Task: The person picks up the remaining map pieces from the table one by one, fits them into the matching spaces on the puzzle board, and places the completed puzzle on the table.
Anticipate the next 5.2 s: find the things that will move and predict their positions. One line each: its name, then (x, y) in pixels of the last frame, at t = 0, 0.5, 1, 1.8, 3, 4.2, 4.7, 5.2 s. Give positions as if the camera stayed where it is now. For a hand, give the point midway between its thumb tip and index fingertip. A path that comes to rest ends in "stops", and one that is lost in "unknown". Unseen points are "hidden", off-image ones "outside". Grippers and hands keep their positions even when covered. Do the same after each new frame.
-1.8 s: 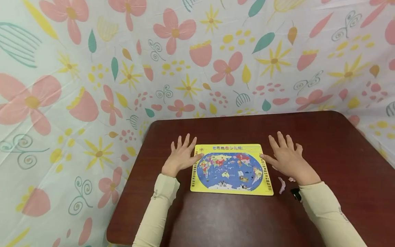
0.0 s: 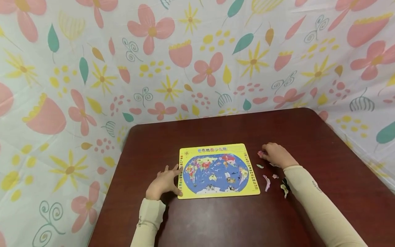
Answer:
red map puzzle piece: (261, 154) (258, 152) (246, 150) (227, 156) (229, 159) stops
right hand: (269, 155) (265, 153) (251, 153) (233, 158) (237, 153) (266, 165) stops

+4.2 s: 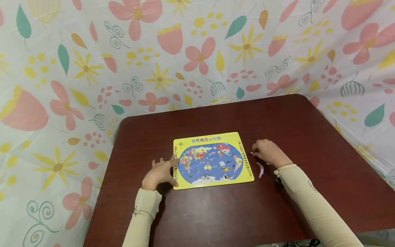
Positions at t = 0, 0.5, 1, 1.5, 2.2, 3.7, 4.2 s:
right hand: (259, 154) (259, 155) (257, 154) (243, 152) (231, 152) (253, 152) (265, 151)

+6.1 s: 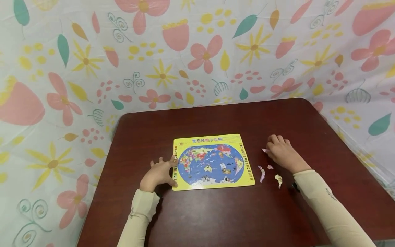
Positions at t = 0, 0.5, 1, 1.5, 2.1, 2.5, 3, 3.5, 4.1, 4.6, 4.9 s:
white and pink map puzzle piece: (264, 150) (250, 147) (233, 148) hidden hidden hidden hidden hidden hidden hidden hidden
right hand: (274, 152) (259, 149) (241, 149) (233, 151) (231, 151) (235, 151) (247, 156) (258, 164) (264, 175) (263, 173) (263, 172)

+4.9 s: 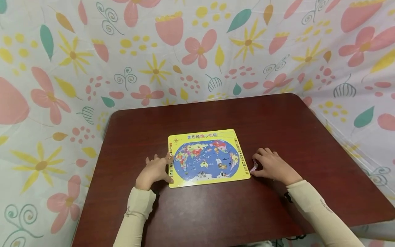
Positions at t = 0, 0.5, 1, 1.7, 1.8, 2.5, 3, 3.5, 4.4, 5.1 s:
long thin lilac map puzzle piece: (254, 167) (253, 167) (257, 163) (257, 163) (257, 163) (257, 161) (250, 160) (239, 160) (233, 164) (233, 165)
right hand: (258, 166) (259, 163) (262, 162) (260, 162) (260, 162) (260, 162) (253, 160) (242, 159) (236, 164) (239, 163)

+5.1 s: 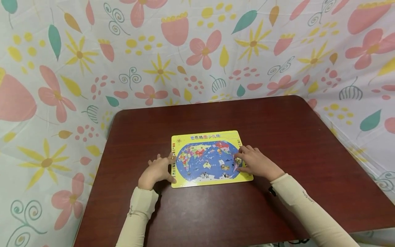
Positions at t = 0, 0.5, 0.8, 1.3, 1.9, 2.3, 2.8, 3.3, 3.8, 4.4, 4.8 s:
tiny pink map puzzle piece: hidden hidden hidden (267, 164) (267, 163) (267, 162) (258, 157) (242, 153) (236, 157) stops
right hand: (242, 164) (251, 161) (260, 162) (271, 162) (273, 164) (273, 164) (264, 158) (247, 155) (241, 157) stops

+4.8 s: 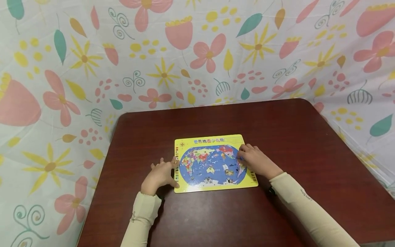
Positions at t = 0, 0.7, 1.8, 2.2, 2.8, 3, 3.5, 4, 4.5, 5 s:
pale yellow tapered map puzzle piece: (282, 182) (282, 182) (282, 182) (281, 179) (282, 179) (280, 177) (268, 169) (257, 165) (250, 164) (243, 164)
right hand: (244, 161) (261, 160) (287, 178) (287, 181) (288, 181) (286, 179) (274, 172) (263, 168) (254, 166) (248, 166)

